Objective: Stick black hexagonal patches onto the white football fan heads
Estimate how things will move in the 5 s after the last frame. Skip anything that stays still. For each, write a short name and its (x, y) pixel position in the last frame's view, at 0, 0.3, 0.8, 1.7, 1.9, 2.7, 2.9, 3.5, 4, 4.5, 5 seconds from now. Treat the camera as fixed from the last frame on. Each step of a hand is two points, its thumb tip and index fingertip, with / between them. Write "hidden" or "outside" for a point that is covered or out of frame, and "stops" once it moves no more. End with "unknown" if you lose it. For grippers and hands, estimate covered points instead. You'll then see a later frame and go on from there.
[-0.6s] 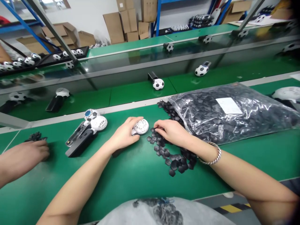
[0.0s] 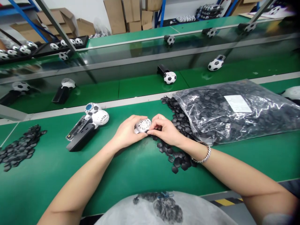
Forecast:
left hand: (146, 133)/(148, 119) (146, 134)/(148, 119) (146, 135)/(148, 118) (144, 134)/(148, 117) (150, 134)/(148, 117) (149, 133)/(149, 119) (149, 134)/(149, 119) (147, 136)/(151, 123) stops
right hand: (148, 131)/(151, 131) (148, 133)/(150, 133) (154, 125)/(154, 124) (154, 130)/(151, 131) (152, 129)/(151, 130) (150, 130)/(153, 130) (151, 129)/(154, 129) (159, 132)/(155, 130) (159, 129)/(156, 129) (159, 127)/(156, 126) (151, 131)/(148, 134)

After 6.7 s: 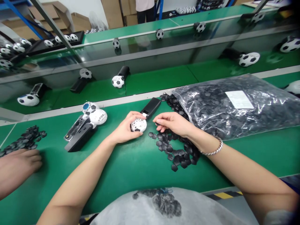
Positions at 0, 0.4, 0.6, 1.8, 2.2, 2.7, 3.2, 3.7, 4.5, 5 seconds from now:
white football fan with black handle: (141, 121) (148, 114) (148, 114) (144, 121) (146, 121) (129, 75) (136, 77) stops
white football fan with black handle: (31, 97) (31, 97) (31, 97) (31, 97) (31, 97) (31, 97) (35, 81) hidden (140, 121) (141, 121)
black hexagonal patch: (156, 123) (150, 129) (151, 129) hidden hidden hidden hidden hidden hidden hidden
left hand: (143, 133)/(146, 120) (151, 132)/(151, 128) (149, 131)/(149, 129) (146, 130)/(144, 116) (145, 131)/(146, 118) (135, 78)/(127, 73) unknown
right hand: (156, 121)/(154, 122) (149, 128)/(153, 128) (149, 126)/(153, 128) (147, 127)/(147, 128) (147, 127)/(149, 127) (158, 120)/(157, 115) (161, 122)/(159, 119) (162, 119)/(157, 120) (155, 123)/(151, 122) (150, 126)/(149, 127)

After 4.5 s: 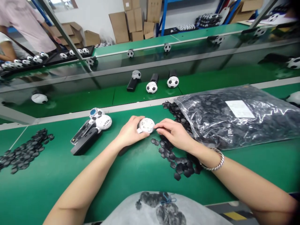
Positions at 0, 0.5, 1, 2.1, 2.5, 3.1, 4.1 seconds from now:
left hand: (148, 134)/(146, 118) (150, 135)/(146, 118) (150, 134)/(146, 118) (137, 129)/(153, 121) (152, 139)/(153, 120) (155, 138)/(152, 121) (156, 138)/(152, 121)
right hand: (158, 129)/(154, 128) (153, 132)/(151, 133) (152, 131)/(154, 133) (158, 134)/(155, 135) (155, 136)/(150, 137) (153, 135)/(155, 127) (155, 134)/(156, 135)

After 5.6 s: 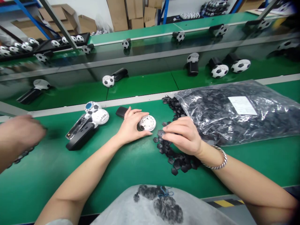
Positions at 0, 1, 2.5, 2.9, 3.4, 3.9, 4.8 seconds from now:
black hexagonal patch: (161, 133) (152, 129) hidden hidden hidden hidden hidden
left hand: (152, 134)/(149, 115) (151, 131)/(150, 116) (149, 135)/(150, 124) (150, 138)/(151, 124) (140, 133)/(150, 121) (143, 134)/(149, 126) (147, 133)/(150, 124)
right hand: (167, 136)/(161, 137) (151, 129)/(152, 121) (150, 131)/(152, 130) (160, 133)/(159, 130) (159, 134)/(158, 133) (156, 133)/(154, 134) (149, 130)/(150, 130)

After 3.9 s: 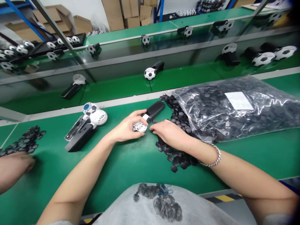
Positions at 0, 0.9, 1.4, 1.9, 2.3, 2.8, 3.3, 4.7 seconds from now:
white football fan with black handle: (143, 122) (142, 125) (135, 84) (125, 70) stops
white football fan with black handle: (75, 84) (75, 84) (75, 84) (104, 79) (117, 77) (141, 121) (141, 122) (143, 122)
left hand: (142, 133)/(147, 125) (146, 132)/(148, 122) (140, 99)/(138, 89) unknown
right hand: (154, 131)/(152, 133) (147, 129)/(149, 128) (156, 122)/(155, 118) (166, 120)/(164, 122) (170, 118)/(167, 120) (161, 115)/(158, 114) (156, 119)/(153, 117) (150, 126)/(151, 122)

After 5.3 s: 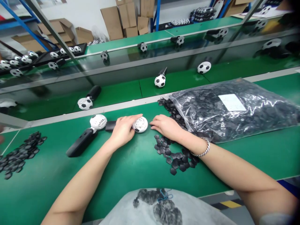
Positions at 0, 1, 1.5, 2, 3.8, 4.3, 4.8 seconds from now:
white football fan with black handle: (137, 125) (138, 125) (140, 126) (141, 126) hidden hidden (144, 127)
left hand: (131, 129)/(142, 116) (146, 133)/(144, 119) (143, 137)/(146, 119) (142, 138)/(149, 124) unknown
right hand: (152, 127)/(151, 126) (145, 131)/(150, 130) (162, 125)/(161, 124) (157, 125)/(153, 127) unknown

